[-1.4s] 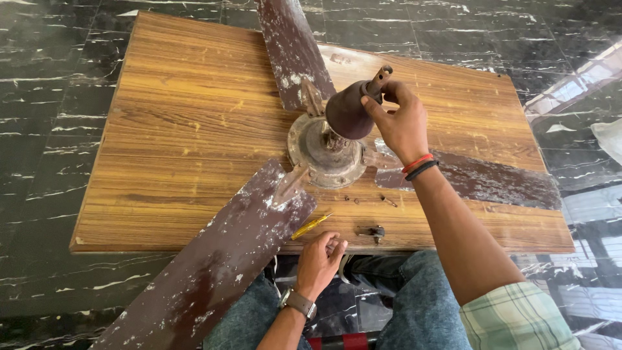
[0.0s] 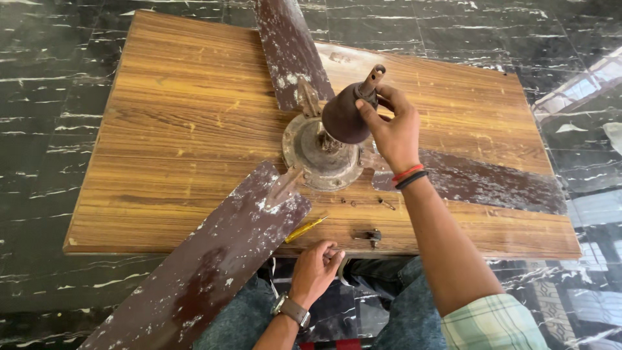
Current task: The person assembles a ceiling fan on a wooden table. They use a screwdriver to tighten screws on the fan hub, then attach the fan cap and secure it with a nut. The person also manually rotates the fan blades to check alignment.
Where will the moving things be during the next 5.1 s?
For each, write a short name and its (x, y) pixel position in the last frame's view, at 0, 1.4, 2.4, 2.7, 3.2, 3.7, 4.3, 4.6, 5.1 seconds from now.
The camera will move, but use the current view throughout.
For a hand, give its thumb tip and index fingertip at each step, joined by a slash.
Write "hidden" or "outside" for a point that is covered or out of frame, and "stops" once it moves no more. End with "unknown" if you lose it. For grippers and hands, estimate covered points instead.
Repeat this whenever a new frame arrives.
brown cone-shaped fan cap: (349, 114) (399, 95) (365, 116) (362, 119) (348, 140) (352, 134) (355, 134) (355, 135) (360, 137)
yellow screwdriver: (304, 229) (304, 229) (304, 229) (304, 229) (304, 229) (304, 229) (295, 235) (343, 207) (398, 150)
left hand: (345, 253)/(335, 245) (406, 73)/(420, 29) (399, 103)/(381, 78) (392, 109)/(375, 85) (375, 124)/(359, 105) (360, 126)/(352, 95) (366, 126)/(351, 95) stops
right hand: (359, 105)/(371, 89) (398, 136)/(380, 134) (370, 140)/(362, 137) (370, 144)/(363, 140) (361, 153)/(351, 152) (341, 201)/(337, 194) (310, 231)/(305, 225) (353, 218)/(344, 214) (397, 150)/(401, 145)

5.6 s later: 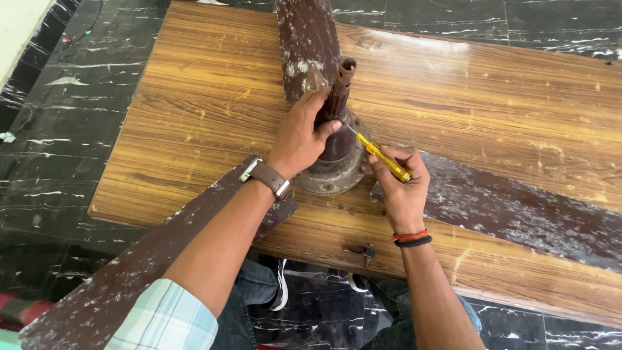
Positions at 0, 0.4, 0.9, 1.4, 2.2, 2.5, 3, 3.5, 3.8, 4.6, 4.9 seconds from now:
yellow screwdriver: (379, 155) (373, 152) (370, 154) (366, 156) (363, 147) (363, 149) (360, 149) (362, 160) (362, 151) (357, 151) (379, 144)
right hand: (374, 160)/(383, 153) (377, 157)/(385, 147) (369, 162)/(386, 154) (363, 164)/(379, 151) (369, 159)/(375, 153) (371, 162)/(379, 158) (366, 158)/(371, 156) (378, 154)/(361, 161) (361, 161)/(369, 148) (368, 154)/(354, 155) (385, 152)/(377, 152)

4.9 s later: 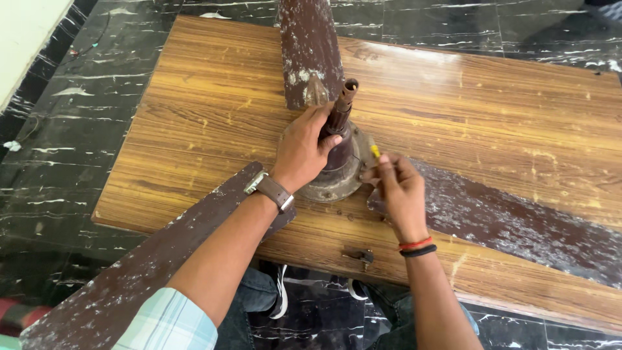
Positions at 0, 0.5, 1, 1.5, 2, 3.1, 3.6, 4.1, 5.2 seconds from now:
brown cone-shaped fan cap: (335, 149) (329, 147) (328, 144) (330, 147) (323, 140) stops
yellow screwdriver: (376, 153) (350, 193) (348, 202) (351, 202) (359, 206) (428, 230) (416, 232) stops
metal fan shackle with rubber wheel: (361, 257) (361, 257) (361, 257) (361, 257) (361, 257) (361, 257) (360, 252) (344, 234) (321, 238)
left hand: (342, 138)/(333, 103) (344, 123)/(329, 116) (333, 148)/(319, 114) (334, 121)/(316, 86) (333, 262)/(327, 239) (318, 267)/(313, 249) (319, 265)/(313, 246) (323, 260)/(323, 246) (325, 258)/(324, 238)
right hand: (382, 160)/(374, 161) (358, 201)/(356, 192) (355, 211)/(354, 200) (355, 195)/(360, 193) (361, 190)/(366, 189) (413, 241)/(409, 237) (354, 257)/(364, 229) (337, 248)/(335, 229) (341, 238)/(329, 235)

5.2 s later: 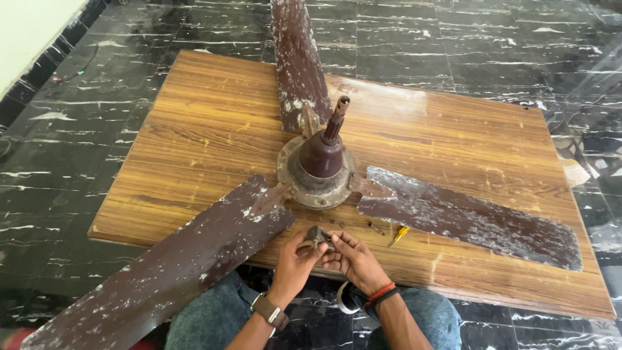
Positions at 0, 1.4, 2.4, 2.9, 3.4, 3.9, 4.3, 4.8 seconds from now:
metal fan shackle with rubber wheel: (318, 238) (344, 89) (348, 88) (350, 87) (335, 57) (336, 72) (343, 76) (347, 77)
left hand: (327, 247)/(324, 233) (358, 98)/(346, 79) (359, 98)/(343, 85) (357, 99)/(343, 87) (344, 66)/(337, 53) (354, 86)/(340, 77) (361, 87)/(345, 78) (366, 88)/(348, 77)
right hand: (337, 236)/(326, 235) (345, 226)/(333, 224) (343, 225)/(332, 223) (342, 225)/(332, 224) (339, 227)/(331, 225) stops

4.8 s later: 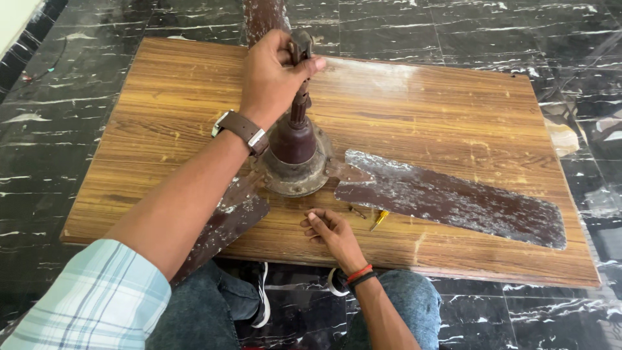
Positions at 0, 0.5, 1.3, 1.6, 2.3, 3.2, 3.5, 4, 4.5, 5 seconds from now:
metal fan shackle with rubber wheel: (300, 49) (303, 53) (307, 75) (310, 57) (306, 58) (307, 56) (306, 59) (312, 67) (310, 65) (300, 63)
left hand: (324, 60)/(303, 49) (325, 69)/(300, 52) (329, 76)/(309, 61) (328, 75)/(305, 59) (327, 76)/(299, 65) (328, 54)/(314, 51) (328, 62)/(312, 57) (328, 72)/(316, 57) (327, 71)/(315, 59) (316, 67)/(308, 60)
right hand: (313, 216)/(308, 214) (314, 216)/(308, 213) (313, 214)/(308, 212) (312, 216)/(308, 213) (310, 217)/(307, 214) (306, 221)/(304, 218) (304, 223)/(305, 219) stops

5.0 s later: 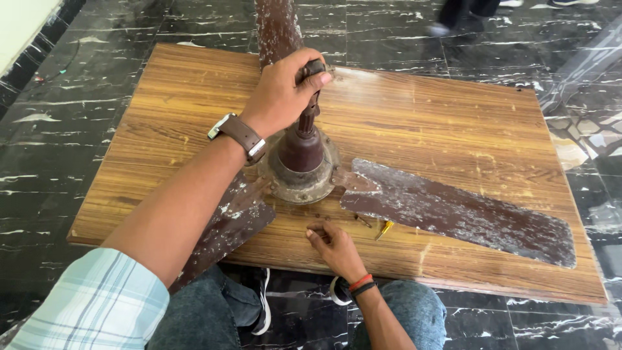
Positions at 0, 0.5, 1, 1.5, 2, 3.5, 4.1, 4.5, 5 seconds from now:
metal fan shackle with rubber wheel: (312, 71) (317, 72) (313, 67) (315, 67) (317, 70) (311, 68) (297, 68) (285, 69) (280, 67)
left hand: (329, 76)/(320, 69) (332, 79)/(325, 68) (328, 72)/(321, 58) (331, 71)/(324, 56) (337, 73)/(324, 60) (324, 73)/(322, 61) (305, 72)/(310, 61) (302, 71)/(297, 60) (298, 68)/(291, 60)
right hand: (309, 233)/(312, 229) (382, 212)/(371, 216) (392, 220)/(387, 223) (381, 224)/(373, 231) (390, 221)/(384, 215) (370, 218)/(359, 222) (369, 214)/(358, 223) (371, 213)/(362, 219) (367, 212)/(359, 218)

